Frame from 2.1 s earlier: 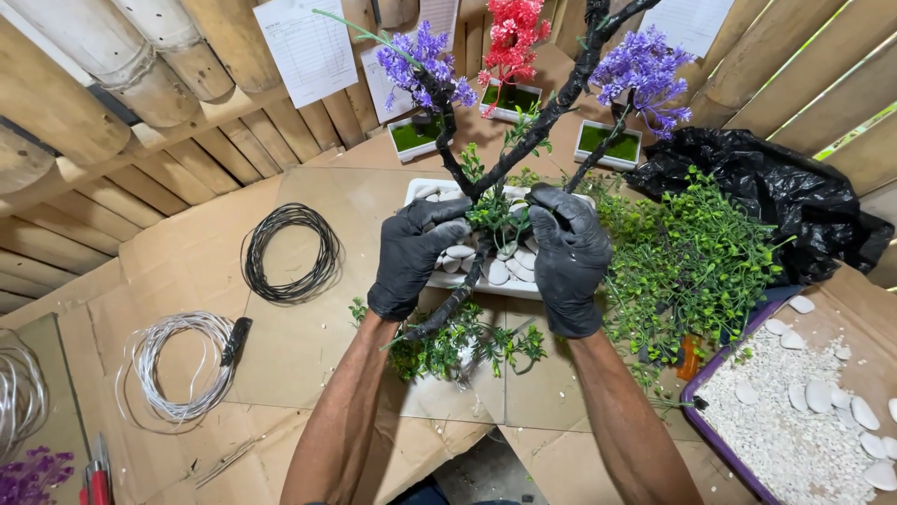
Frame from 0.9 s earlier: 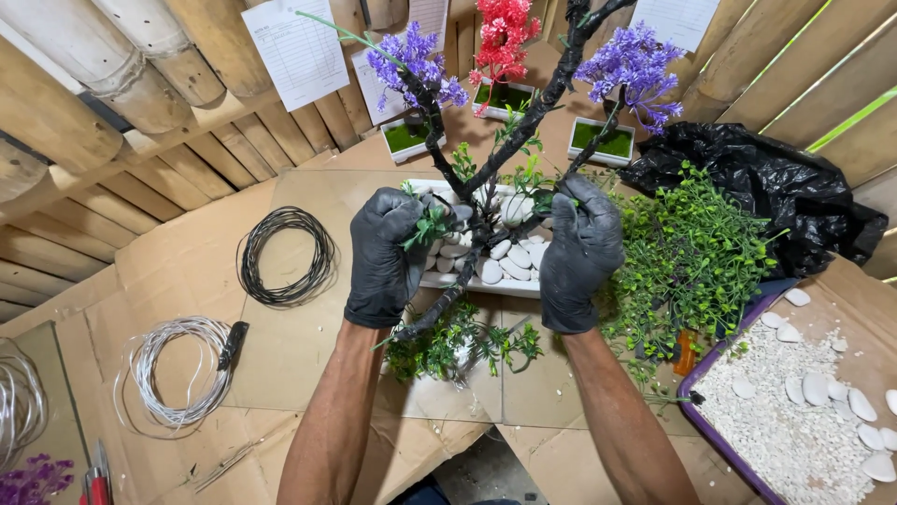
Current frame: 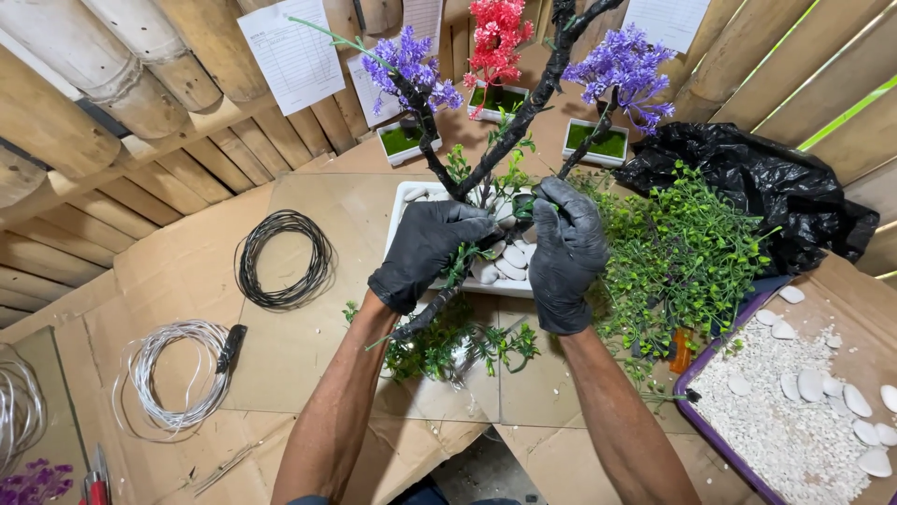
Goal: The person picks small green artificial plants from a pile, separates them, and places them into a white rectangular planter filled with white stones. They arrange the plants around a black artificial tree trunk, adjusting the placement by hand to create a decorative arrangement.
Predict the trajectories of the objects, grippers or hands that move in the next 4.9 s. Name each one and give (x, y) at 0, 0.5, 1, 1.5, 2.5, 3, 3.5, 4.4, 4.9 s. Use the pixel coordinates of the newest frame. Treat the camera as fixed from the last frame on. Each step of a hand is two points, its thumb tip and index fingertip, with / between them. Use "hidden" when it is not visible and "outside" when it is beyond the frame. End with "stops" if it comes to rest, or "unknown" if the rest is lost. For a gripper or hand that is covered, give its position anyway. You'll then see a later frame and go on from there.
light green artificial plant sprig: (516, 194) (519, 192) (535, 175) (526, 156) (505, 143) (506, 143) (503, 140) stops
dark green artificial plant sprig: (460, 261) (462, 259) (455, 252) (434, 240) (446, 242) stops
left hand: (488, 223)/(490, 213) (491, 219)/(495, 210) (474, 206)/(475, 204) (436, 197)/(446, 190) (444, 201)/(443, 186) (442, 201)/(444, 186) (444, 205)/(447, 189) stops
right hand: (542, 195)/(554, 181) (507, 219)/(525, 201) (515, 194)/(525, 196) (507, 167)/(526, 171) (496, 169)/(510, 171) (497, 174)/(512, 176) (494, 172)/(511, 169) (498, 177)/(508, 172) (502, 175)/(509, 167)

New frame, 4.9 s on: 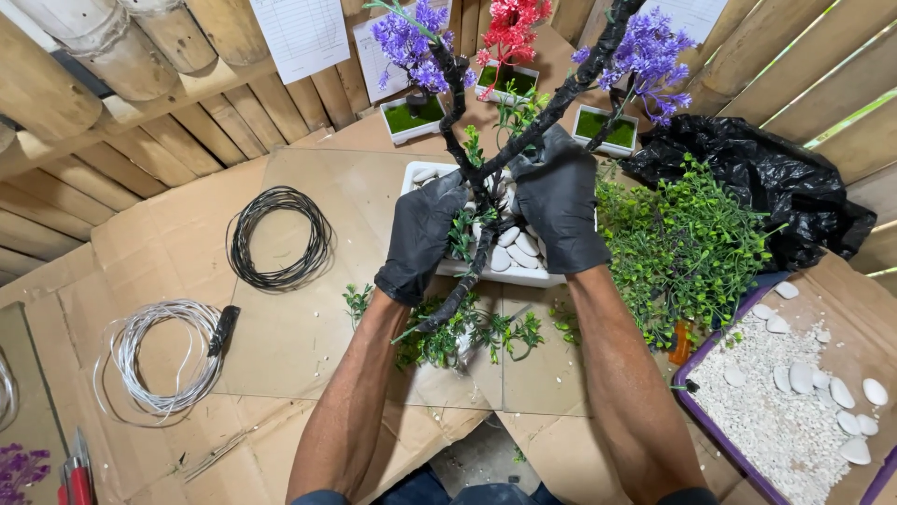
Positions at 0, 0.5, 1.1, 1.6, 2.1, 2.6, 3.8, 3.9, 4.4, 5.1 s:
dark green artificial plant sprig: (461, 233) (461, 234) (460, 232) (449, 214) (451, 203) (467, 209) (416, 151) (426, 138) (456, 135) (483, 128)
left hand: (465, 190)/(465, 172) (462, 190)/(459, 170) (464, 186)/(460, 167) (435, 166)/(445, 154) (431, 165)/(422, 136) (445, 169)/(452, 157) (438, 164)/(430, 172) (445, 160)/(437, 166) (460, 150)/(456, 156) (495, 161)/(491, 169)
right hand: (518, 159)/(526, 152) (512, 159)/(520, 152) (523, 165)/(542, 146) (520, 193)/(526, 173) (467, 217)/(473, 180) (486, 201)/(487, 186) (532, 175)/(538, 160) (533, 175)/(537, 161) stops

